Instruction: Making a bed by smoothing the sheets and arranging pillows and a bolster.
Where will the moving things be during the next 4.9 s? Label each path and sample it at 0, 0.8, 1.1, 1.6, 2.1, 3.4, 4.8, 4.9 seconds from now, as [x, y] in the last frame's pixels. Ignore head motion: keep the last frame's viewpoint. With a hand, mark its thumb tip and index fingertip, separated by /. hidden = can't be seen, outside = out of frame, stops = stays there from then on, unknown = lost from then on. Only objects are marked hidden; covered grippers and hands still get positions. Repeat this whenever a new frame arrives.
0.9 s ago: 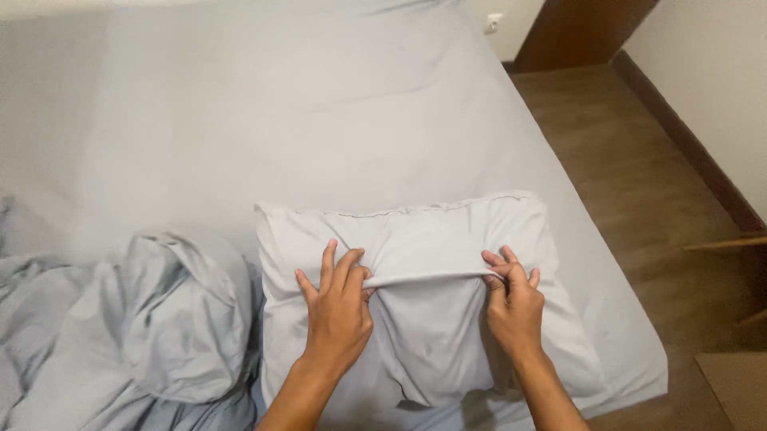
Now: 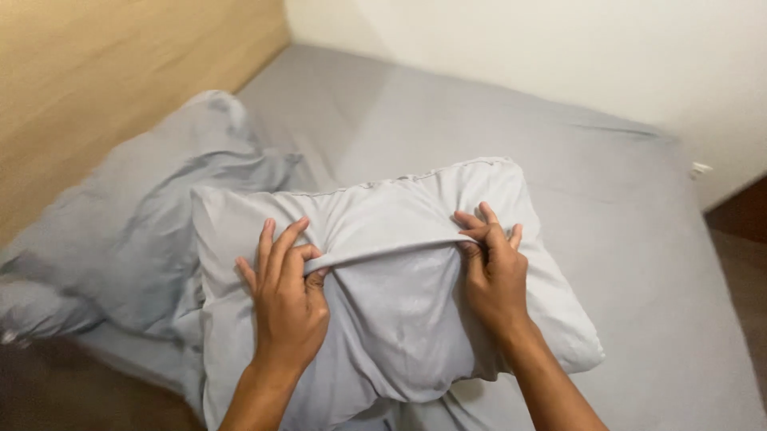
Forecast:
small light grey pillow: [393, 293] [324, 321] [323, 311] [321, 309] [313, 309] [342, 289] [415, 196] [415, 196]
left hand: [315, 272]/[320, 260] [310, 324]/[279, 286] [303, 313]/[274, 279] [295, 309]/[270, 282] [298, 337]/[269, 285] [297, 279]/[285, 263] [393, 187]/[388, 171] [392, 186]/[388, 175]
right hand: [469, 240]/[465, 241] [348, 308]/[352, 266] [336, 300]/[341, 261] [329, 288]/[335, 257] [329, 287]/[334, 259] [369, 235]/[348, 223] [454, 182]/[451, 164] [452, 183]/[450, 169]

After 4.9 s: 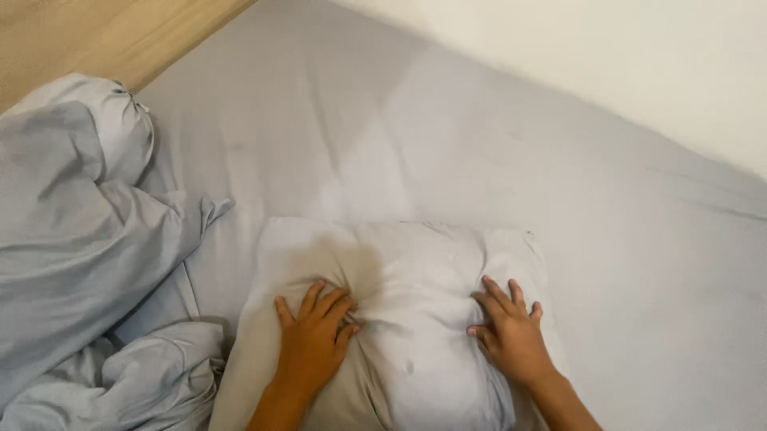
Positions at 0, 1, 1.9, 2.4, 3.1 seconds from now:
small light grey pillow: [398, 341] [325, 248] [266, 139] [279, 162] [279, 162]
left hand: [356, 329]/[355, 301] [281, 301]/[255, 249] [254, 216]/[224, 207] [243, 304]/[197, 248] outside
right hand: [472, 331]/[474, 294] [398, 241]/[386, 178] [378, 99]/[363, 51] [298, 269]/[312, 199] outside/[192, 398]

